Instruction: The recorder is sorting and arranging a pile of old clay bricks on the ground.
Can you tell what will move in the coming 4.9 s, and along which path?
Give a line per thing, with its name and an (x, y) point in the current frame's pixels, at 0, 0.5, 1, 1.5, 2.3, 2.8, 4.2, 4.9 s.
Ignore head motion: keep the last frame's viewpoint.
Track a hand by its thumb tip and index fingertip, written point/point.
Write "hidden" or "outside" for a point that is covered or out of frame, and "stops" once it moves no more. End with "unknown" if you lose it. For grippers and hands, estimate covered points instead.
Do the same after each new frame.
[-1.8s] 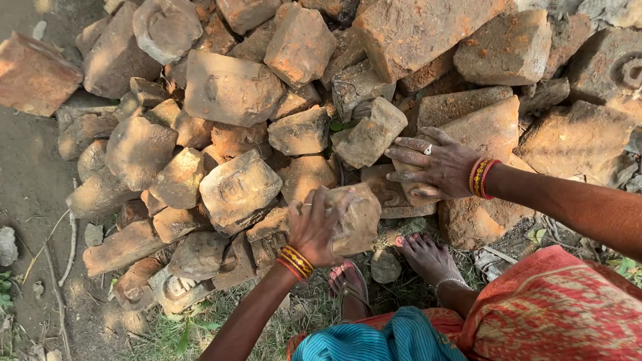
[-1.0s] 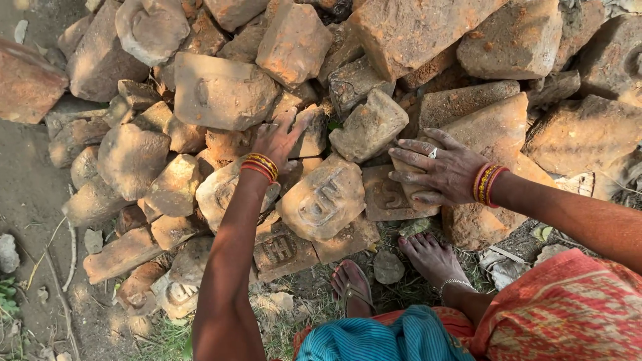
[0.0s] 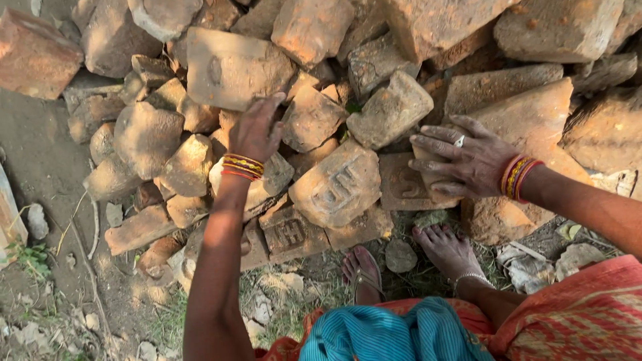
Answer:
pale mottled brick chunk: (263, 180) (258, 168) (261, 180) (268, 179) (256, 153) stops
small tan brick chunk: (187, 166) (187, 166) (187, 166) (187, 166) (187, 166) (193, 147) (209, 126) (209, 126)
oblong greyish brick chunk: (390, 110) (390, 110) (390, 110) (390, 110) (390, 110) (390, 110) (390, 110) (397, 91)
left hand: (281, 124)/(278, 92) (270, 197)/(262, 131) (264, 182)/(241, 156) (273, 186)/(242, 152) (276, 182)/(266, 149) (216, 157)/(179, 128) (320, 138)/(298, 102) (399, 118)/(370, 54)
right hand: (435, 191)/(411, 163) (438, 185)/(410, 156) (439, 183)/(412, 155) (441, 178)/(411, 151) (442, 172)/(412, 146) (438, 177)/(414, 149) (440, 174)/(416, 147) (435, 172)/(414, 141)

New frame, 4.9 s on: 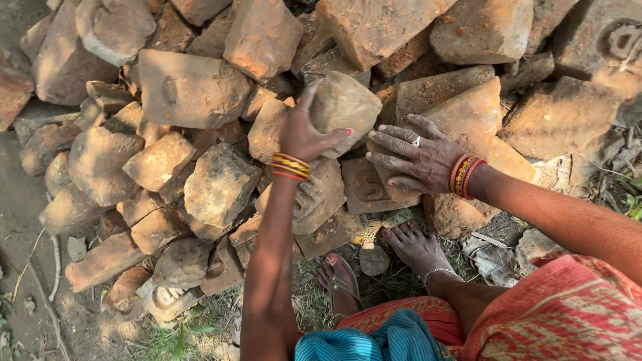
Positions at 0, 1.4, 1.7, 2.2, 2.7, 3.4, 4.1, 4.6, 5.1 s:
oblong greyish brick chunk: (343, 110) (336, 98) (338, 97) (332, 96) (327, 97) (335, 87) (331, 82) (332, 86) (324, 99)
broken orange brick with recessed stamp: (560, 118) (571, 99) (568, 96) (611, 100) (574, 99) (592, 117) stops
grey-brown stamped half brick: (602, 45) (602, 45) (602, 45) (602, 45) (602, 45) outside outside outside hidden
left hand: (354, 134)/(322, 76) (351, 122)/(329, 83) (352, 122)/(330, 84) (352, 119)/(331, 79) (350, 116)/(327, 76) (354, 116)/(329, 78) (351, 109)/(328, 69) (356, 114)/(333, 76) (358, 117)/(335, 81)
right hand: (391, 183)/(369, 155) (582, 92)/(639, 72) (573, 85)/(621, 67) (391, 221)/(384, 207) (397, 221)/(390, 208) (405, 216)/(392, 200) (404, 213)/(397, 198) (409, 217)/(401, 201) (427, 224)/(417, 208)

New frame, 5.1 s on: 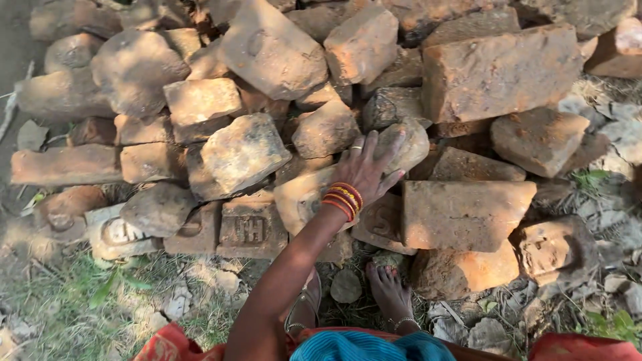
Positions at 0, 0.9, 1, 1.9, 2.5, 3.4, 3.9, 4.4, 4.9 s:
small tan brick chunk: (203, 101) (203, 101) (203, 101) (228, 118) (131, 124) (124, 160) stops
oblong greyish brick chunk: (401, 145) (387, 190) stops
rounded brick chunk with lettered face: (138, 71) (138, 71) (138, 71) (138, 71) (138, 71) (138, 71) (161, 94) (118, 142) (115, 152)
left hand: (402, 172)/(400, 132) (207, 262)/(213, 232) (221, 251)/(223, 223) (212, 121)/(212, 104) (174, 163)/(124, 126) (165, 104)/(117, 55) (158, 59)/(138, 64) (141, 170)/(100, 102) (141, 185)/(101, 129)

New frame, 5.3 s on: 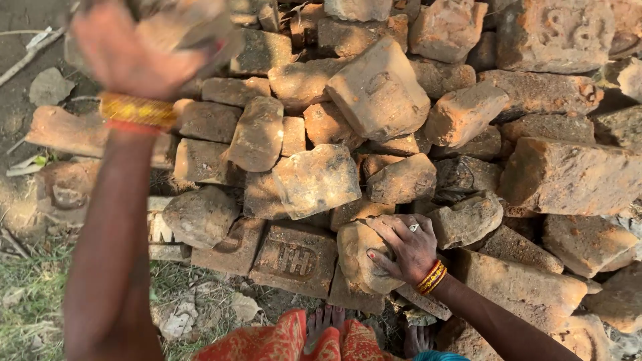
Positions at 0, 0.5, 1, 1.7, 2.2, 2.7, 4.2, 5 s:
pale mottled brick chunk: (316, 180) (316, 180) (316, 180) (316, 180) (316, 180) (316, 180) (332, 189) (314, 212)
small tan brick chunk: (257, 134) (259, 136) (258, 125) (276, 136) stops
rounded brick chunk with lettered face: (186, 30) (292, 30) stops
dark grey brick chunk: (201, 217) (201, 217) (201, 217) (201, 217) (199, 216) (190, 223) (211, 226) (211, 226)
left hand: (215, 64)/(165, 26) (262, 114)/(247, 66) (274, 147)/(239, 95) (229, 184)/(227, 139) (202, 236)/(194, 182) (222, 247)/(161, 194) (319, 235)/(325, 157) (325, 223)/(317, 185)
right hand: (371, 252)/(372, 220) (369, 254)/(371, 222) (368, 255)/(371, 223) (366, 258)/(369, 225) (369, 264)/(373, 232) (371, 265)/(377, 233) (374, 262)/(378, 230) (374, 259)/(379, 227)

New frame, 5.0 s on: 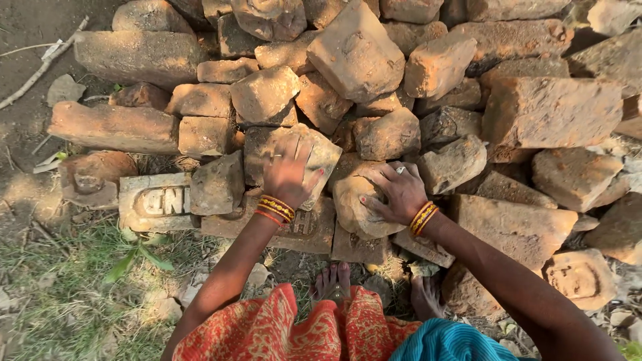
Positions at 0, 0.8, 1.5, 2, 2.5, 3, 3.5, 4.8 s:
small angular brown brick chunk: (387, 134) (387, 134) (387, 134) (387, 134) (387, 134) (387, 134) (387, 134) (360, 139)
large tan half brick: (355, 52) (353, 61) (328, 103) (357, 46) (348, 62) stops
orange half brick: (439, 65) (439, 65) (439, 65) (439, 65) (439, 65) (426, 72) (415, 85) (472, 27)
left hand: (317, 173)/(305, 139) (330, 164)/(309, 130) (320, 167)/(301, 122) (321, 159)/(300, 121) (316, 174)/(306, 128) (302, 171)/(299, 126) (303, 166)/(296, 129) (298, 162)/(293, 124)
right hand: (363, 198)/(364, 170) (350, 46)/(378, 28) (334, 126)/(352, 69) (343, 100)/(353, 34) (434, 122)/(411, 106) (422, 83)/(425, 45) (414, 87)/(419, 70) (376, 156)/(366, 113)

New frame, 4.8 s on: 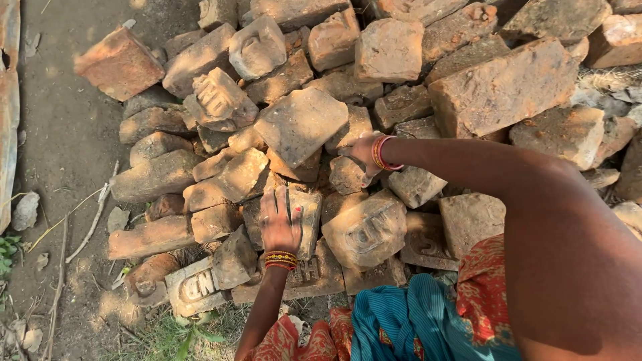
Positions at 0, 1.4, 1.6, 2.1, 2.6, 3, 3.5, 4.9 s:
oblong greyish brick chunk: (417, 183) (415, 186) (403, 166) (367, 123) stops
long full brick with mossy stamp: (504, 88) (504, 88) (504, 88) (504, 88) (485, 102) (495, 116) (488, 114) (473, 99)
left hand: (297, 217)/(280, 188) (297, 209)/(279, 186) (296, 210)/(278, 187) (291, 209)/(276, 186) (287, 213)/(277, 183) (284, 216)/(275, 183) (286, 216)/(278, 184) (285, 210)/(274, 184)
right hand: (367, 184)/(345, 150) (441, 202)/(396, 171) (427, 188)/(389, 156) (404, 118)/(395, 81) (458, 107)/(454, 66) (470, 167)/(444, 122) (483, 138)/(436, 122) (469, 122)/(460, 103)

